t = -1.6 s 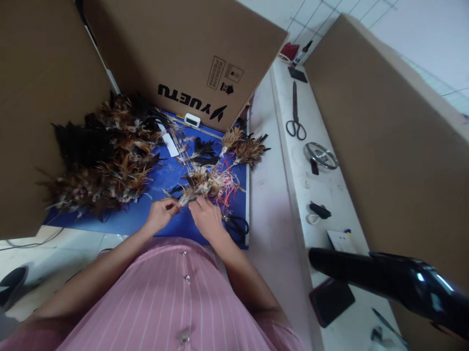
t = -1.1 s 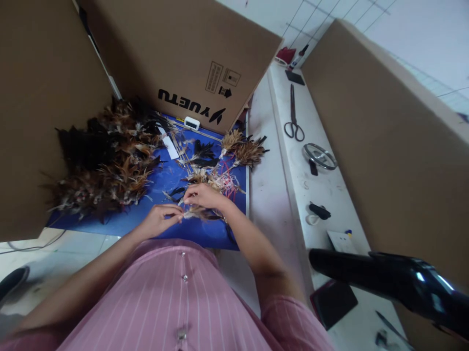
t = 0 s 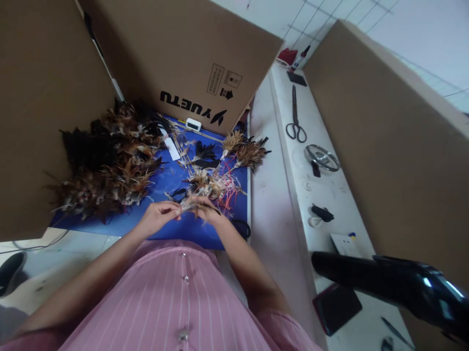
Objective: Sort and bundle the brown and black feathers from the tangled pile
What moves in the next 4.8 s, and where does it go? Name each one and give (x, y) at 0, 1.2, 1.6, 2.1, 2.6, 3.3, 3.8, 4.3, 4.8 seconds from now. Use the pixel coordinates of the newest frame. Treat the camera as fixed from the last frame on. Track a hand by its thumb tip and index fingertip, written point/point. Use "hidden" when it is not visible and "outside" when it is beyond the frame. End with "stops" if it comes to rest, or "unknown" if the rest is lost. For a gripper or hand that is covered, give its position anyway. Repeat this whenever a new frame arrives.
small bundle of brown feathers: (191, 206) (186, 199) (187, 198) (188, 200) (190, 202) (188, 202) (189, 203) (181, 206) (180, 206)
left hand: (181, 211)/(180, 217) (178, 208)/(180, 210) (179, 208)/(183, 208) (178, 203)/(181, 207) (185, 214)/(185, 214) (185, 206)/(182, 211) (181, 209)/(182, 211) (175, 203)/(172, 204) (174, 204)/(172, 206)

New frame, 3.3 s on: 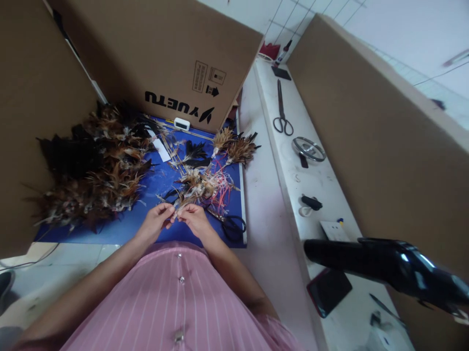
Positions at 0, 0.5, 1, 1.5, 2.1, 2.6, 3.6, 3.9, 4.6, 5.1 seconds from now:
small bundle of brown feathers: (180, 204) (180, 204) (173, 208) (172, 208) (175, 210) (173, 210) (175, 213) stops
left hand: (177, 208)/(175, 213) (173, 212)/(174, 213) (166, 206)/(164, 207) (165, 206)/(163, 209) (172, 212)/(167, 211) (176, 216)/(172, 217) (175, 213)/(171, 214) (174, 213)/(169, 215) (176, 216)/(170, 214) (176, 217)/(169, 214)
right hand: (178, 214)/(182, 214) (174, 214)/(178, 214) (170, 213)/(176, 211) (170, 212)/(176, 210) (178, 211)/(176, 206) (172, 209)/(168, 207) (178, 211)/(177, 216) (176, 216)/(177, 220) (177, 217)/(176, 220) (177, 219)/(173, 220)

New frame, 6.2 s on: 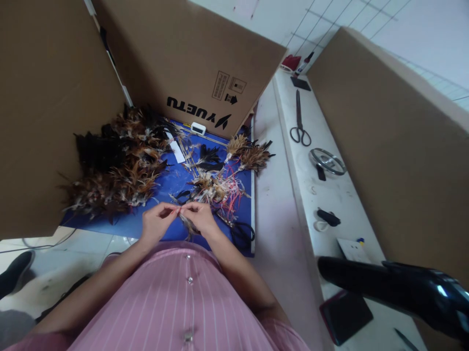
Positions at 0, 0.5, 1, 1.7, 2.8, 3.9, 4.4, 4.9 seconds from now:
small bundle of brown feathers: (186, 222) (187, 223) (188, 222) (187, 223) (190, 227) (112, 200) hidden hidden
left hand: (177, 211)/(177, 209) (178, 211)/(178, 210) (179, 210)/(178, 209) (182, 207)/(176, 208) (174, 215)/(175, 206) (124, 202)/(114, 203) (122, 224)/(118, 222) unknown
right hand: (180, 211)/(180, 210) (181, 211)/(181, 213) (183, 210)/(182, 211) (186, 214)/(185, 217) (188, 222)/(187, 219) (207, 225)/(206, 225) (239, 170)/(241, 171) unknown

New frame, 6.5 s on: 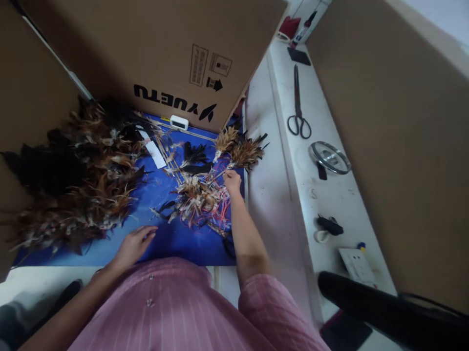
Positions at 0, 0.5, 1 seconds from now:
tangle of feathers and pink strings: (202, 201) (201, 191) (198, 194)
left hand: (154, 234)/(157, 230) (187, 210)/(183, 192) (193, 209)/(189, 195)

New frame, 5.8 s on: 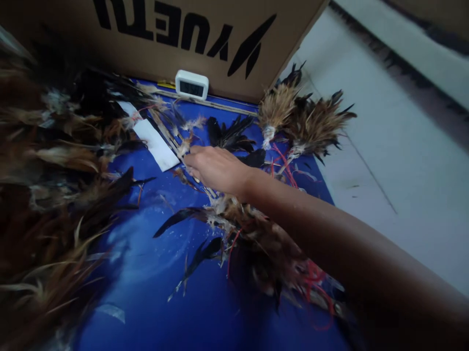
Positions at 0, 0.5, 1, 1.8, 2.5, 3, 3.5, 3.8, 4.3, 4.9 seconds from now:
small brown feather with pale fluff: (185, 149) (218, 165) (224, 309) (210, 294) (179, 312) (170, 281) (172, 272) (163, 276) (174, 297) (186, 279)
slender tan feather with pale fluff: (193, 124) (193, 124) (193, 124) (193, 124) (193, 124) (189, 129) (185, 133) (190, 144) (209, 274) (202, 269)
right hand: (195, 169)/(192, 172) (203, 165)/(211, 173) (221, 336)/(216, 302) (220, 298)/(215, 301) (262, 290)/(256, 279) (188, 151)/(174, 147) (189, 143)/(183, 143) (190, 165)/(200, 178) (217, 297)/(233, 319) (217, 295)/(220, 298)

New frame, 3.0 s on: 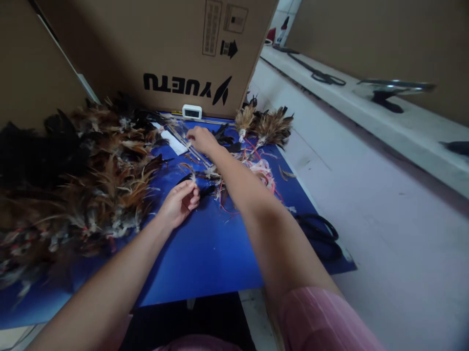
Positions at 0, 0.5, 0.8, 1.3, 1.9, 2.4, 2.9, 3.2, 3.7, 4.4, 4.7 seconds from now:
small brown feather with pale fluff: (191, 175) (192, 174) (188, 173) (193, 177) (198, 179) (197, 180) (204, 185) (204, 187) (205, 192) (191, 178) (182, 174)
slender tan feather with pale fluff: (193, 134) (191, 136) (195, 134) (209, 191) (205, 190) (201, 178) (207, 185) (207, 187) (208, 189) (201, 177) (192, 170)
left hand: (197, 186)/(194, 189) (197, 183)/(195, 188) (194, 182)/(191, 186) (200, 188)/(197, 189) (199, 189)/(197, 190) (199, 188)/(196, 190) (206, 193)/(203, 197) (208, 194)/(203, 198) (210, 197)/(204, 203) (197, 190)/(193, 194) (189, 183)/(184, 187)
right hand: (194, 140)/(186, 140) (194, 139)/(190, 140) (196, 141)/(201, 144) (213, 192)/(220, 199) (213, 193)/(215, 195) (209, 200)/(210, 195) (213, 189)/(213, 187) (211, 193)/(211, 189) (210, 195)/(208, 194) (210, 196)/(208, 193) (205, 207)/(203, 206)

